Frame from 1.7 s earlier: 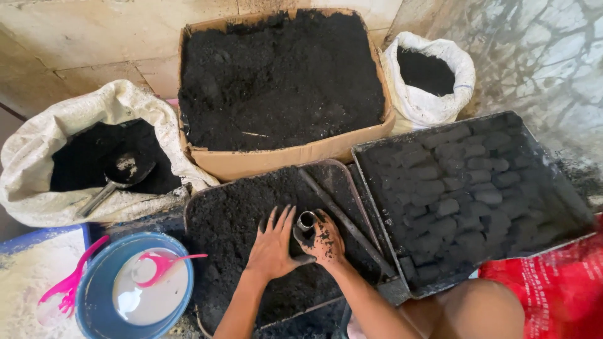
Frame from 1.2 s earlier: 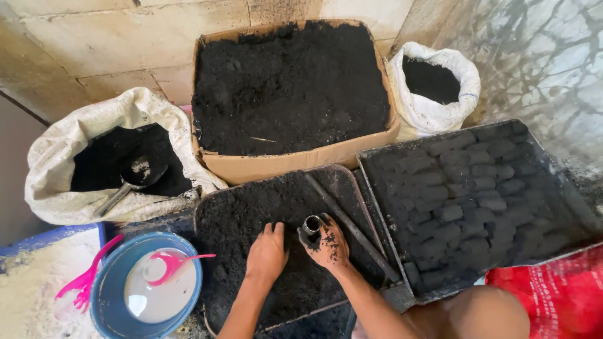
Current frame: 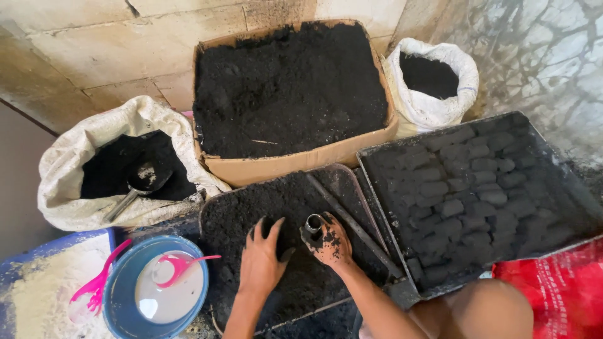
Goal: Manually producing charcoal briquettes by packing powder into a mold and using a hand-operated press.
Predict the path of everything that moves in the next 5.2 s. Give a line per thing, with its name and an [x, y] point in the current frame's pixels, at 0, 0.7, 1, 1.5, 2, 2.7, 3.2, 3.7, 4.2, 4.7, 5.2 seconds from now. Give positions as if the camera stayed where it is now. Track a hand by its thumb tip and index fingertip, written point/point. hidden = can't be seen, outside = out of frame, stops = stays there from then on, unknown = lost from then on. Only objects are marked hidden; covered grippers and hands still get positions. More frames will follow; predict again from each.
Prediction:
long dark tamping rod: [354, 225] [354, 225] [348, 227] [350, 248] [335, 214] [302, 206] [296, 216] [287, 225] [303, 178] [294, 183] [306, 190]
short metal tube mold: [314, 227] [316, 232] [303, 233] [303, 233] [303, 233] [303, 233] [303, 233] [303, 233] [312, 227] stops
left hand: [292, 250]/[282, 218] [320, 241]/[314, 219] [298, 285]/[283, 259] [266, 321]/[254, 294] [275, 322]/[252, 287] [274, 327]/[251, 290] [275, 324]/[251, 287] [318, 264]/[290, 229] [321, 228]/[318, 217] [315, 223]/[307, 228] [322, 222]/[318, 226]
right hand: [303, 232]/[310, 222] [329, 253]/[330, 214] [375, 248]/[366, 230] [390, 224]/[348, 214] [349, 179]/[358, 188] [326, 164]/[332, 165] [321, 178]/[329, 178] [309, 200]/[315, 194] [330, 166]/[331, 191] [307, 171]/[311, 196] [313, 165]/[322, 190]

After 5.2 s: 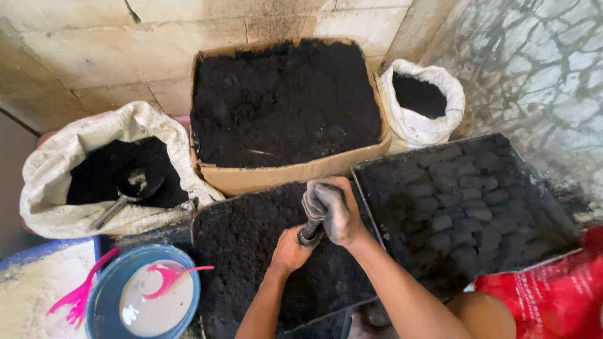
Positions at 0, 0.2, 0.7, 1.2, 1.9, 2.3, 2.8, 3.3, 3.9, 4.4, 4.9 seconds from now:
long dark tamping rod: [318, 215] [318, 215] [322, 218] [325, 219] [326, 219] [328, 220] [323, 221] [330, 223] [331, 228] [307, 224] [308, 226]
short metal tube mold: [307, 240] [308, 240] [309, 239] [309, 240] [311, 240] [313, 243] [311, 246] [313, 245] [305, 250] [301, 251] [298, 247]
left hand: [316, 238]/[312, 241] [318, 242]/[313, 242] [319, 237]/[317, 240] [320, 235]/[318, 239] [319, 235]/[317, 238] [323, 239]/[320, 238] [319, 247]/[314, 250] [322, 239]/[319, 241] [317, 248]/[312, 251] [316, 248]/[310, 252] [311, 249]/[306, 254]
right hand: [314, 184]/[322, 208] [320, 188]/[311, 195] [325, 191]/[320, 203] [330, 186]/[320, 213] [335, 184]/[334, 193] [331, 183]/[329, 189] [325, 183]/[323, 187] [326, 186]/[323, 190] [315, 196]/[323, 224] [289, 205]/[283, 200] [287, 213]/[300, 240]

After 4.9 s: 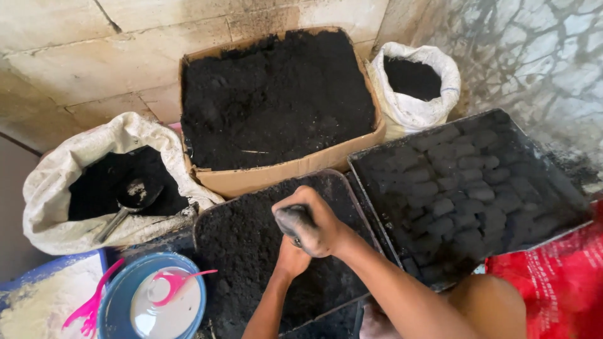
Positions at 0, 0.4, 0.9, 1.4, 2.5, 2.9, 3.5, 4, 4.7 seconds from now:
long dark tamping rod: [298, 222] [311, 205] [296, 201] [279, 187] [293, 214] [295, 214] [291, 209] [292, 208] [308, 220]
left hand: [312, 243]/[306, 249] [315, 237]/[307, 244] [315, 240]/[317, 233] [312, 243]/[307, 244] [311, 243]/[305, 246] [311, 243]/[303, 247] [312, 242]/[305, 244] [313, 242]/[304, 246] [306, 241]/[298, 245]
right hand: [275, 211]/[291, 236] [305, 187]/[316, 213] [286, 192]/[292, 215] [274, 183]/[302, 204] [299, 197]/[299, 217] [310, 198]/[316, 222] [283, 196]/[302, 222] [288, 197]/[307, 220] [309, 191]/[313, 218]

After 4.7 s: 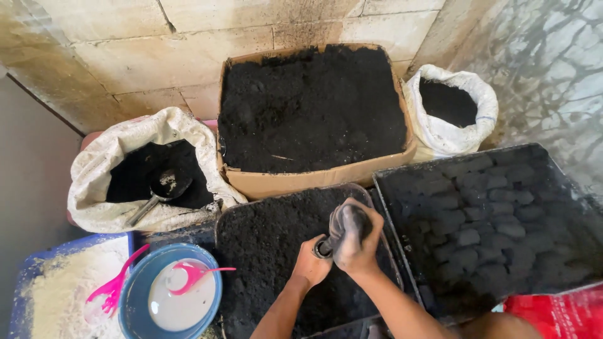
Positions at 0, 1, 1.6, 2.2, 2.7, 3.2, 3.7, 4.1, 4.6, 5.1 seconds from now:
left hand: [327, 253]/[319, 256] [333, 250]/[323, 256] [336, 250]/[327, 256] [332, 250]/[321, 255] [333, 251]/[321, 254] [332, 251]/[331, 254] stops
right hand: [345, 205]/[344, 232] [334, 203]/[347, 229] [337, 200]/[339, 208] [330, 195]/[337, 222] [335, 195]/[344, 221] [324, 209]/[328, 235] [330, 202]/[325, 203] [320, 211]/[327, 231] [332, 204]/[328, 200] [341, 201]/[335, 226]

